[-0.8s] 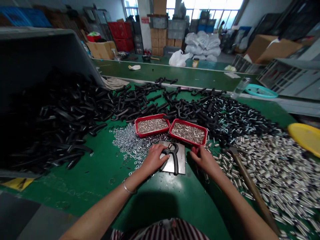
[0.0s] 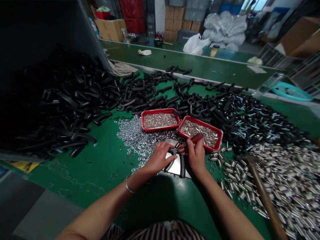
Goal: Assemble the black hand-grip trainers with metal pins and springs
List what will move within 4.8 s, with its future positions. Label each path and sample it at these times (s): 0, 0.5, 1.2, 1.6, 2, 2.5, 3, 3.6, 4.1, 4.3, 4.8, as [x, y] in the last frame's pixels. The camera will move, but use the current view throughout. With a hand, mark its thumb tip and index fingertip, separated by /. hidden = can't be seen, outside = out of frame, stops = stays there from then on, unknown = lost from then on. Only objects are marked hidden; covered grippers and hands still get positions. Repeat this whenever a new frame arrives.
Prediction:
red-handled awl: [193, 141] [192, 138] [210, 201] stops
red tray of long metal pins: [201, 133] [201, 133] [201, 133] [201, 133] [201, 133] [201, 133] [201, 133] [203, 135] [203, 125] [203, 125] [205, 130]
left hand: [176, 157]/[175, 148] [176, 157]/[175, 150] [154, 118]/[155, 120] [156, 118]/[156, 118] [177, 150]/[175, 150] [177, 152]/[176, 152] [168, 141]/[171, 135] [159, 127]/[157, 128] [163, 127]/[160, 128] [164, 126]/[161, 127] [172, 130]/[175, 126]
right hand: [188, 141]/[190, 141] [186, 140]/[183, 142] [174, 125]/[174, 126] [164, 121]/[164, 120] [165, 119]/[164, 120] [175, 122]/[172, 120] [167, 121]/[166, 122] [185, 125]/[184, 126] [202, 121]/[202, 122] [207, 121]/[206, 122] [193, 146]/[193, 147]

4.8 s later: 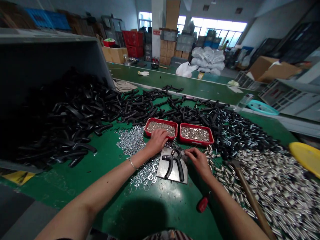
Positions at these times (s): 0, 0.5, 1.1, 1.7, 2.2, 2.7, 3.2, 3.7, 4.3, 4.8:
wooden-handled hammer: [249, 193] [249, 193] [249, 193] [249, 193] [249, 193] [250, 188] [217, 181] [198, 175] [211, 184] [210, 183]
left hand: [168, 138]/[171, 135] [189, 141]/[191, 142] [173, 165]/[172, 157] [172, 166]/[172, 158] [166, 149]/[168, 145] [154, 127]/[155, 127] [155, 125]/[156, 124] [163, 144]/[166, 144] [175, 148]/[176, 150] [176, 151]/[175, 152]
right hand: [187, 151]/[187, 153] [198, 155]/[198, 157] [178, 158]/[178, 160] [175, 159]/[176, 161] [180, 164]/[176, 161] [242, 184]/[246, 187] [209, 176]/[206, 176] [191, 170]/[195, 176] [201, 174]/[198, 181] [199, 174]/[195, 180]

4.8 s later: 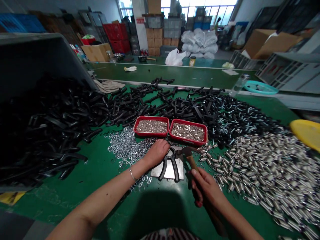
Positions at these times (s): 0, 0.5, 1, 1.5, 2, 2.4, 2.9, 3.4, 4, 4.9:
wooden-handled hammer: [201, 181] [190, 163] [189, 165] [188, 160] [259, 176] [244, 179] stops
black hand-grip trainer: [170, 164] [169, 164] [169, 166] [168, 165] [99, 169] [87, 182] stops
metal coil spring: hidden hidden hidden hidden hidden hidden [190, 152] [184, 152] [188, 153] [184, 155]
left hand: [169, 148]/[169, 149] [168, 163]/[169, 161] [166, 165]/[162, 163] [164, 169]/[161, 167] [90, 182]/[88, 174] [123, 173]/[127, 168] [131, 168]/[132, 170] [133, 168]/[134, 168] [186, 164]/[185, 162] [181, 153]/[181, 150]
right hand: [193, 170]/[191, 177] [184, 153]/[187, 158] [184, 160]/[188, 166] [182, 154]/[187, 161] [245, 165]/[247, 165] unknown

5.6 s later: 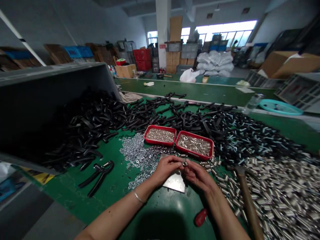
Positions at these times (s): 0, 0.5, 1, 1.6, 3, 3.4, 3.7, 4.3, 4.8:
metal coil spring: [184, 165] [184, 165] [177, 173] [190, 169] [159, 147] [167, 148] [168, 150] [170, 152] [165, 147]
black plastic grip handle: hidden hidden [117, 128] [177, 178] [161, 165] [168, 161] [171, 164] [172, 166] [167, 163]
left hand: [181, 163]/[183, 161] [131, 140]/[133, 139] [121, 132]/[120, 129] [175, 184]/[182, 168] [164, 151]/[165, 153] [172, 150]/[174, 153] [173, 153]/[175, 155] [174, 155]/[176, 155] [170, 149]/[172, 151]
right hand: [186, 160]/[183, 163] [186, 164]/[187, 160] [179, 169]/[181, 168] [193, 166]/[194, 165] [185, 177]/[186, 177] [189, 168]/[189, 168] [177, 159]/[176, 161] [174, 166]/[175, 162] [225, 160]/[228, 159]

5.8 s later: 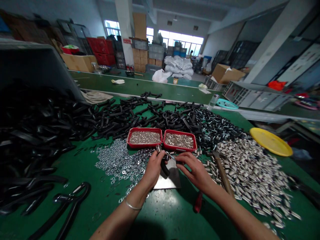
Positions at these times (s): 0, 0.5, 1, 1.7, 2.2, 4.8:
metal coil spring: [158, 150] [162, 150] [163, 152] [165, 153] [165, 155] hidden
black plastic grip handle: [165, 167] [167, 168] [172, 169] [174, 167] [172, 168] [156, 170]
left hand: [165, 150]/[165, 152] [168, 152]/[169, 153] [167, 154]/[166, 156] [168, 153]/[169, 155] [168, 155]/[169, 155] [184, 141]/[184, 143]
right hand: [180, 166]/[175, 161] [177, 164]/[175, 159] [169, 162]/[171, 165] [169, 165]/[169, 165] [173, 160]/[168, 177] [185, 185]/[181, 185]

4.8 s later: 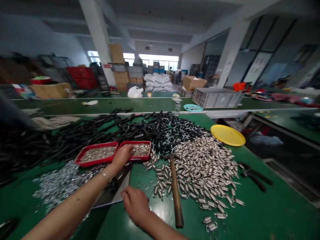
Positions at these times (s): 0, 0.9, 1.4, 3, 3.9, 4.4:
wooden-handled hammer: [175, 190] [163, 185] [155, 182] hidden hidden hidden
metal coil spring: hidden [109, 179] [112, 179] [102, 178] hidden hidden
black plastic grip handle: [115, 183] [115, 183] [119, 191] [119, 187] [127, 190] [131, 192]
black plastic grip handle: hidden hidden hidden hidden [107, 124] [100, 192]
left hand: [130, 151]/[131, 152] [97, 175]/[99, 175] [108, 178]/[107, 180] [106, 193]/[101, 173] [108, 124]/[108, 123] [106, 162]/[111, 169]

